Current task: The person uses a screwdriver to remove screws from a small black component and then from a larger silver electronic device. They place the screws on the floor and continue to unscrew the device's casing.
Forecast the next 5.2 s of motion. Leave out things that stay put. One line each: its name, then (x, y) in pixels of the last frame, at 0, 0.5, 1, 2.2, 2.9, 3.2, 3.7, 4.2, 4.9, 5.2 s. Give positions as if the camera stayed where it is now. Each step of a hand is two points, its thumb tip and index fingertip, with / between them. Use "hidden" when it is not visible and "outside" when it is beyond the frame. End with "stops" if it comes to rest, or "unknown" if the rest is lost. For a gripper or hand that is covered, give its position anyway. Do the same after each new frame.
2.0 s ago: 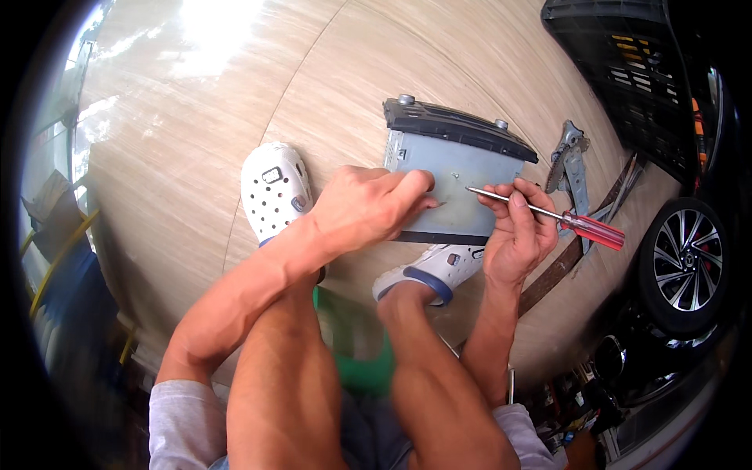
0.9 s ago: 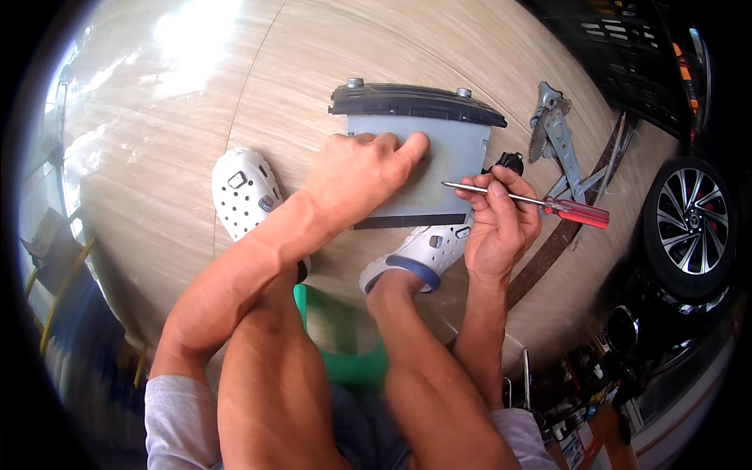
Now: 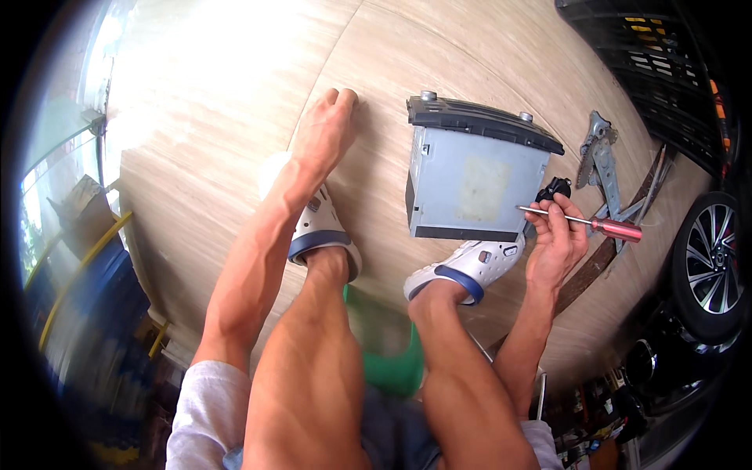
silver car stereo with black faceplate: (476, 173) (476, 173) (479, 171) (498, 178) (523, 164) (520, 172) (506, 168) stops
red-handled screwdriver: (585, 222) (581, 225) (558, 187) (595, 129) (615, 128) (678, 214) (630, 212) (619, 188) stops
left hand: (355, 106)/(351, 104) (347, 110)/(343, 93) (412, 168)/(399, 141) (423, 131)/(405, 183) (492, 167)/(467, 79) (490, 179)/(468, 88) (487, 181)/(475, 92) stops
right hand: (557, 205)/(557, 193) (556, 217)/(554, 205) (542, 198)/(530, 181) (582, 161)/(570, 159) (598, 146)/(583, 141) (675, 196)/(644, 169) (595, 168)/(571, 138) (566, 143)/(554, 130) (562, 133)/(554, 127) (562, 134)/(555, 125)

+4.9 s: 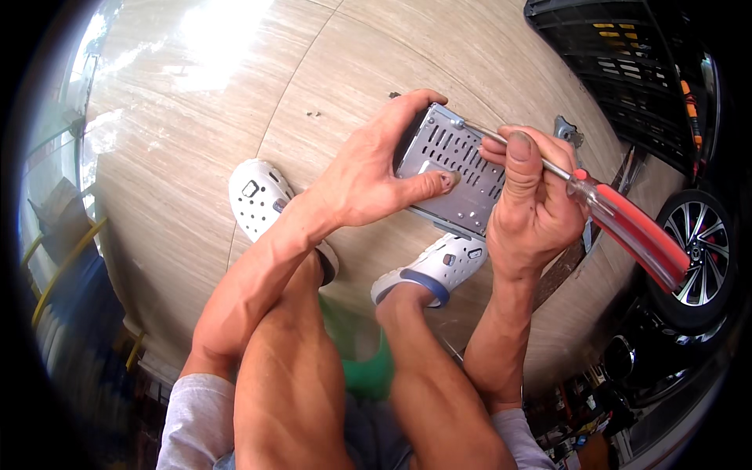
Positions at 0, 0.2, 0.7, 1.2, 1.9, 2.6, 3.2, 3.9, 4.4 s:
silver car stereo with black faceplate: (456, 172) (455, 172) (454, 170) (454, 170) (451, 185) (467, 181) (474, 195) (465, 199) (458, 214)
red-handled screwdriver: (578, 186) (579, 185) (576, 184) (573, 174) (553, 173) (547, 146) (545, 129) (495, 99) (499, 140)
left hand: (446, 183)/(435, 97) (446, 182)/(435, 97) (447, 182)/(435, 96) (446, 180)/(436, 95) (459, 136)/(466, 118) (452, 142)/(463, 127) (469, 150)/(463, 143) (463, 154)/(459, 144) (451, 205)/(451, 190)
right hand: (514, 135)/(508, 130) (514, 136)/(509, 128) (510, 138)/(506, 128) (497, 126)/(501, 120) (472, 125)/(487, 117) unknown

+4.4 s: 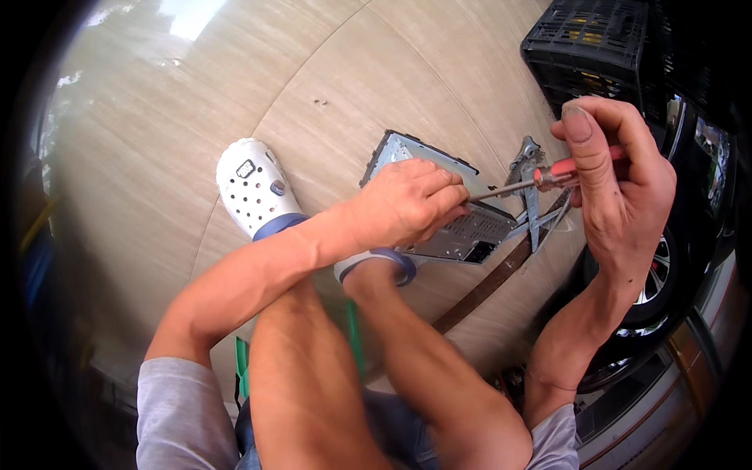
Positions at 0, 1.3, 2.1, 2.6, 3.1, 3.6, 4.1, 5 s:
silver car stereo with black faceplate: (461, 214) (471, 197) (469, 195) (472, 199) (473, 196) (467, 203) stops
red-handled screwdriver: (543, 179) (547, 201) (554, 180) (560, 193) (563, 187) (560, 188) (564, 164) (558, 177)
left hand: (456, 206)/(461, 194) (464, 173)/(457, 147) (456, 165)/(453, 147) (459, 166)/(456, 148) (454, 162)/(456, 146) (482, 169)/(497, 147) (493, 161)/(491, 149) (470, 161)/(477, 144)
right hand: (572, 116)/(567, 102) (577, 195)/(629, 137) (581, 183)/(597, 125) (595, 191)/(611, 144) (601, 187)/(615, 143) (586, 176)/(604, 131) (518, 158)/(550, 114) (492, 155)/(527, 116)

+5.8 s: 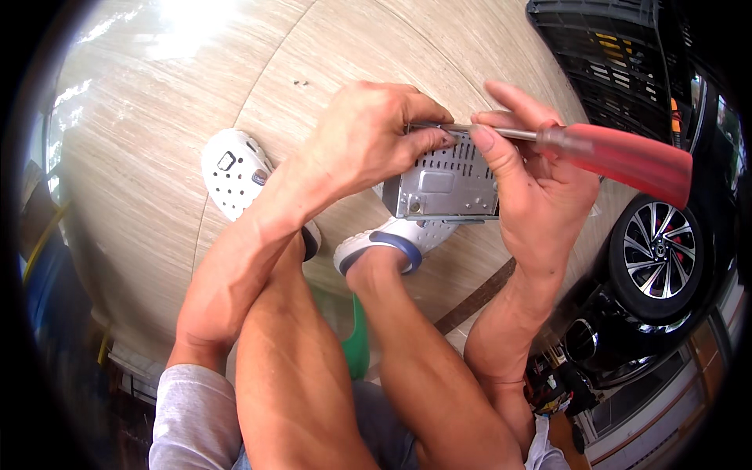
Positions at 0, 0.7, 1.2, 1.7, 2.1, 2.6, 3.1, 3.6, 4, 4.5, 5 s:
red-handled screwdriver: (557, 140) (562, 137) (564, 142) (564, 144) (569, 139) (563, 143) (575, 138) (612, 160) (608, 168) (597, 215) (604, 194)
small silver screw: hidden hidden hidden hidden hidden (446, 128) (447, 127) (313, 74) (302, 87) (305, 88) (310, 88)
left hand: (445, 137)/(441, 118) (446, 138)/(444, 120) (442, 137)/(442, 118) (442, 137)/(445, 117) (443, 139)/(446, 120) (439, 135)/(442, 118) (437, 136)/(440, 120) (312, 74)/(304, 67) (292, 92)/(296, 83) (347, 96)/(344, 80) (434, 157)/(438, 111)
right hand: (479, 125)/(491, 97) (486, 125)/(496, 105) (475, 125)/(491, 102) (476, 135)/(492, 111) (494, 133)/(518, 89) (476, 136)/(496, 115) (512, 131)/(521, 105) (598, 162)/(603, 136) (595, 167)/(600, 144) (573, 186)/(578, 179) (573, 169)/(575, 166)

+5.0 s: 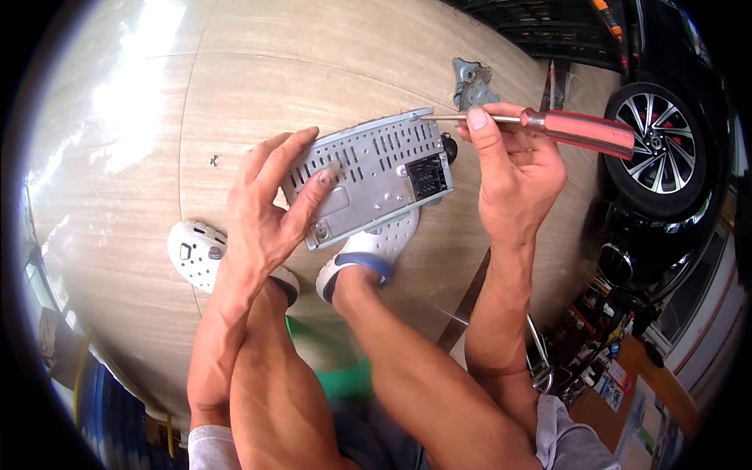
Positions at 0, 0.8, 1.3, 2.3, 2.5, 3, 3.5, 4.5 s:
silver car stereo with black faceplate: (369, 176) (368, 178) (376, 185) (390, 197) (403, 201) (341, 198) (337, 186) (345, 192)
red-handled screwdriver: (531, 120) (514, 99) (608, 104) (563, 105) (557, 105) (474, 129) hidden hidden
left hand: (328, 175)/(312, 131) (327, 171)/(314, 134) (599, 121)/(586, 82) (521, 124)/(532, 101) (516, 130)/(523, 98) (453, 140)/(471, 111) (422, 121)/(426, 104) (439, 119)/(446, 88)
right hand: (476, 112)/(482, 105) (458, 102)/(471, 91) (455, 119)/(483, 107) (452, 120)/(464, 108) (444, 129)/(454, 111) (413, 138)/(412, 127) (394, 128)/(397, 108) (383, 121)/(388, 112)

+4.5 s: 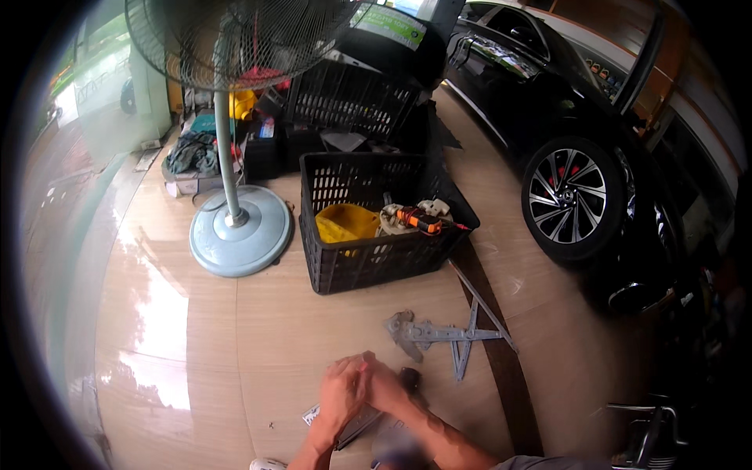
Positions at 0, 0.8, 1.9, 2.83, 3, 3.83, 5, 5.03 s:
silver car stereo with black faceplate: (355, 423) (342, 415) (344, 411) (363, 418) (356, 412) (364, 415) stops
red-handled screwdriver: hidden (398, 345) (404, 349) (389, 348) (391, 335) (398, 319) (409, 322) (409, 322)
left hand: (367, 369)/(362, 354) (385, 366)/(381, 348) (386, 362)/(376, 364) (368, 368)/(366, 357) (341, 368)/(345, 361) (366, 376)/(363, 370) stops
right hand: (354, 379)/(354, 374) (366, 375)/(366, 363) (373, 375)/(380, 359) (375, 371)/(375, 364) (371, 370)/(367, 362) (369, 366)/(368, 358) (378, 356)/(377, 350) (378, 356)/(378, 350)

